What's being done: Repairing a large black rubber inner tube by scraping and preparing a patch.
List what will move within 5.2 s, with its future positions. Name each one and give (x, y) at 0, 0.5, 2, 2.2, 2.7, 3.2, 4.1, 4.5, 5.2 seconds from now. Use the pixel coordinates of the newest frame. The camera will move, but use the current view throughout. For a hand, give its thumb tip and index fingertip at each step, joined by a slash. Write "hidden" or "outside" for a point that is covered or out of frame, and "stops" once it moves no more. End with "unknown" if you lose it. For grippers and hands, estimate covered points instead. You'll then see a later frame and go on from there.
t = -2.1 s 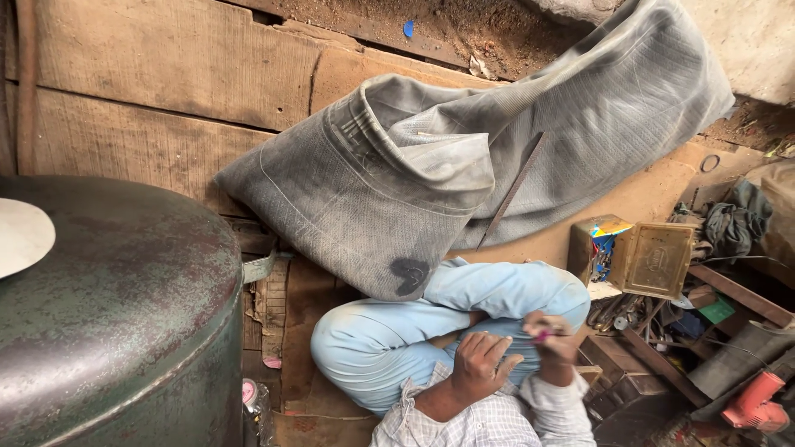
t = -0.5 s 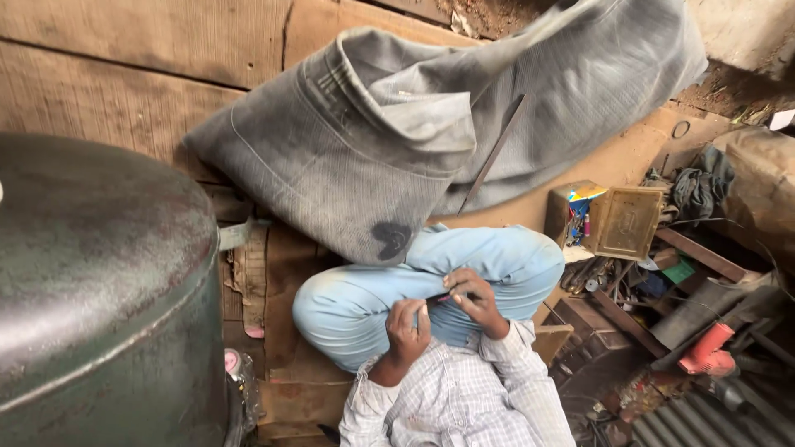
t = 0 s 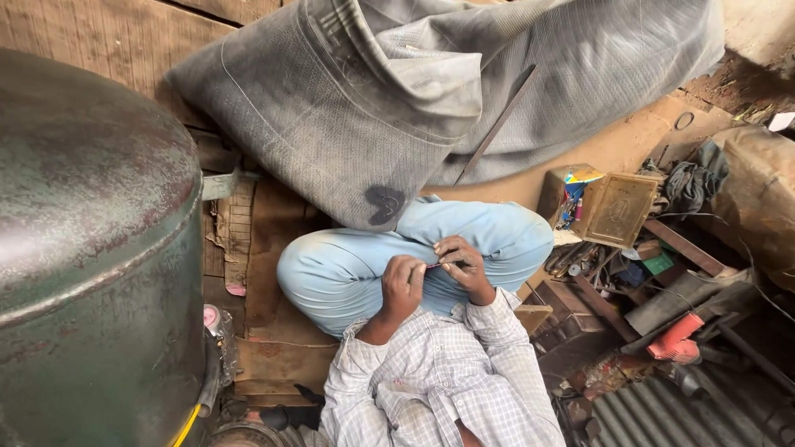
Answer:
needle with pink thread: (432, 264) (430, 258) (413, 243) (412, 242) (414, 265) (393, 264) (439, 251) (456, 223) (445, 233)
left hand: (423, 265)/(421, 265) (428, 260)/(421, 251) (360, 255)/(356, 257) (349, 256)/(346, 260) (408, 274)/(404, 274) (313, 307)/(318, 306) (266, 266)/(265, 267) (346, 266)/(337, 261) (444, 250)/(442, 244)
right hand: (441, 264)/(443, 262) (438, 255)/(439, 254) (437, 231)/(438, 232) (442, 231)/(440, 231) (415, 263)/(408, 255) (423, 250)/(420, 246) (458, 248)/(455, 253) (465, 236)/(460, 241) (454, 244)/(450, 243)

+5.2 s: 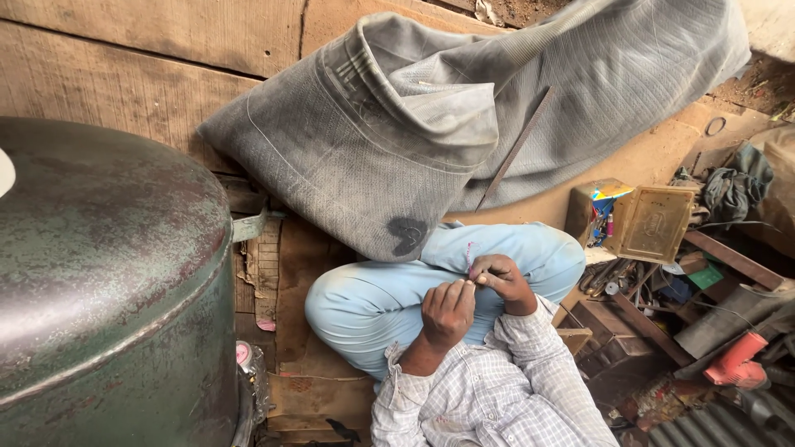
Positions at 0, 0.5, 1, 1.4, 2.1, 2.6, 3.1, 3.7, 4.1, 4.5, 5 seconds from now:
needle with pink thread: (471, 268) (467, 278) (463, 288) (453, 293) (441, 313) (446, 319) (429, 313) (415, 304) (409, 306) (402, 318) (410, 291)
left hand: (472, 287)/(469, 281) (466, 292)/(462, 292) (447, 293)/(443, 297) (427, 298)/(423, 301) (405, 307)/(410, 308) (396, 311)/(403, 311) (365, 325)/(356, 307) (355, 326)/(312, 316) (336, 340)/(282, 342) (349, 350)/(301, 363) (418, 325)/(421, 338)
right hand: (481, 279)/(476, 277) (472, 290)/(471, 286) (482, 281)/(482, 282) (482, 284)/(482, 286) (470, 316)/(469, 317) (467, 306)/(469, 306) (471, 298)/(471, 297) (467, 289)/(470, 291) (473, 278)/(474, 279) (470, 271)/(471, 269) (511, 272)/(510, 264)

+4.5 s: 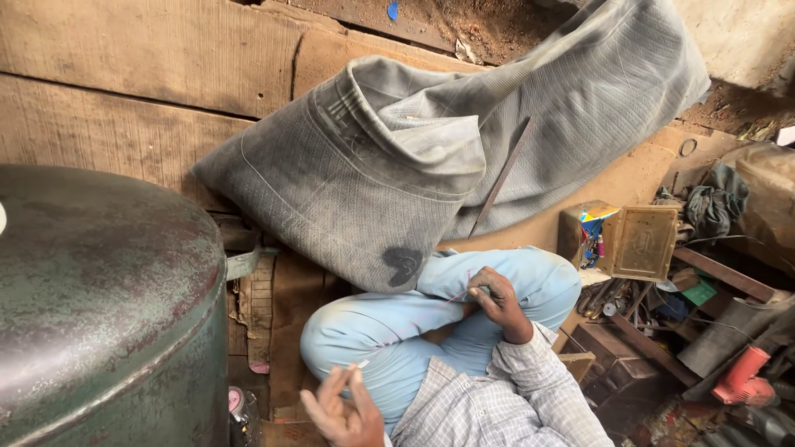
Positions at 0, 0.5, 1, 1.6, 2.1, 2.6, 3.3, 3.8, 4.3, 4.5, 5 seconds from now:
needle with pink thread: (405, 338) (413, 308) (458, 304) (467, 307) (476, 309) (478, 327) (465, 330) (442, 348) (419, 352) (420, 369) (430, 337)
left hand: (351, 374)/(301, 388) (421, 344)/(426, 355) (466, 330)/(470, 323) (468, 318)/(463, 309) (467, 321)/(465, 321) (441, 371)/(439, 373) (400, 440)/(400, 441) outside (310, 439)/(308, 431) (411, 414)/(387, 388) (444, 370)/(445, 366)
right hand: (471, 287)/(471, 286) (511, 286)/(510, 277) (456, 316)/(460, 308) (475, 317)/(471, 316) (496, 300)/(491, 302) (538, 255)/(535, 252) (532, 243)/(528, 239) (524, 246)/(520, 242) (492, 290)/(488, 292) (451, 374)/(452, 374) (479, 351)/(477, 355)

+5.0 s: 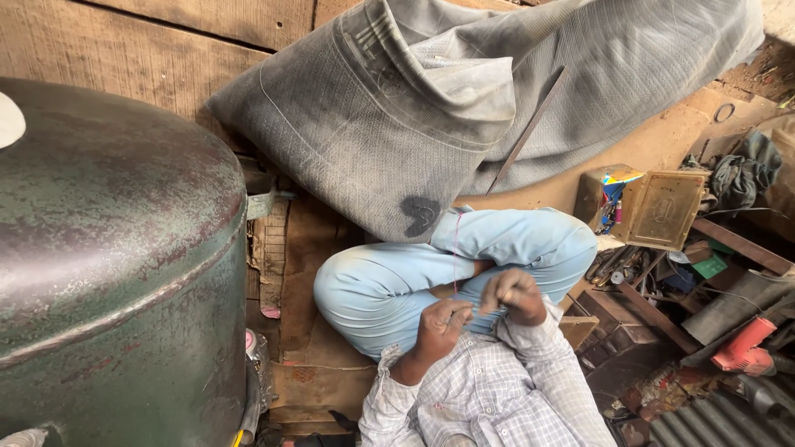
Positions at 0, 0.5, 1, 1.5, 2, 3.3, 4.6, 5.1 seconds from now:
needle with pink thread: (456, 279) (505, 280) (485, 290) (469, 278) (460, 279) (470, 277) (438, 299) (444, 284)
left hand: (469, 311)/(469, 308) (460, 351)/(461, 353) (415, 382)/(420, 384) (370, 385)/(377, 382) (357, 390)/(364, 387) (393, 349)/(394, 344) (281, 396)/(297, 392) (317, 312)/(311, 309)
right hand: (507, 294)/(503, 298) (577, 180)/(572, 177) (577, 178)/(572, 174) (567, 184)/(562, 180) (559, 182)/(554, 181) (571, 197)/(565, 194) (505, 253)/(501, 255) (572, 245)/(566, 246)

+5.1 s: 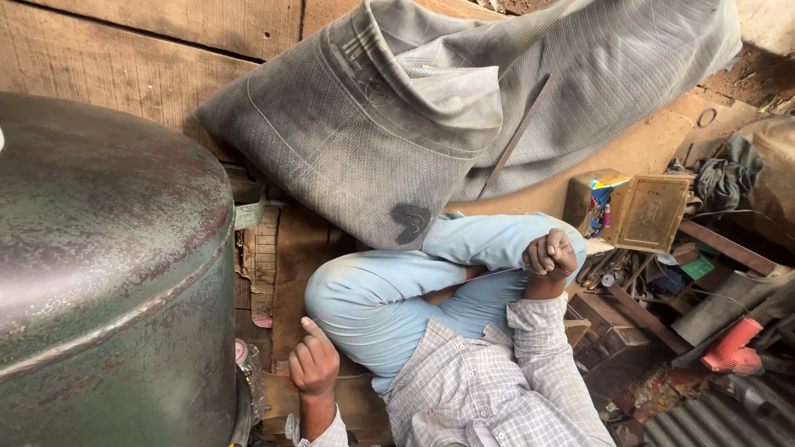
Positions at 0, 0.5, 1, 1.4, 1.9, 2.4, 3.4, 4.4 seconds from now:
needle with pink thread: (435, 292) (455, 283) (480, 296) (462, 296) (453, 281) (458, 275) (531, 224) (427, 223)
left hand: (307, 323)/(302, 320) (359, 342)/(356, 334) (405, 390)/(391, 395) (368, 383)/(351, 391) (336, 354)/(336, 350) (345, 342)/(343, 339) (378, 238)/(376, 240) (391, 247)/(385, 227)
right hand: (561, 251)/(555, 252) (585, 209)/(579, 208) (573, 197)/(567, 193) (576, 197)/(571, 194) (573, 200)/(568, 196) (579, 196)/(574, 194) (574, 204)/(573, 196) (438, 226)/(436, 218)

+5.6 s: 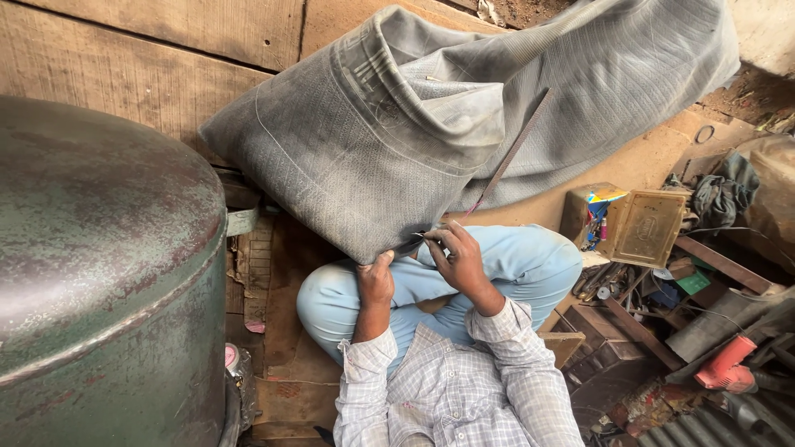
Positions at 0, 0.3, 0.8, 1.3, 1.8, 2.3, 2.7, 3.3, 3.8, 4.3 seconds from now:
right hand: (428, 242)/(428, 234) (421, 245)/(424, 241) (420, 246)/(420, 242) (418, 239)/(420, 235) (416, 242)/(417, 239) stops

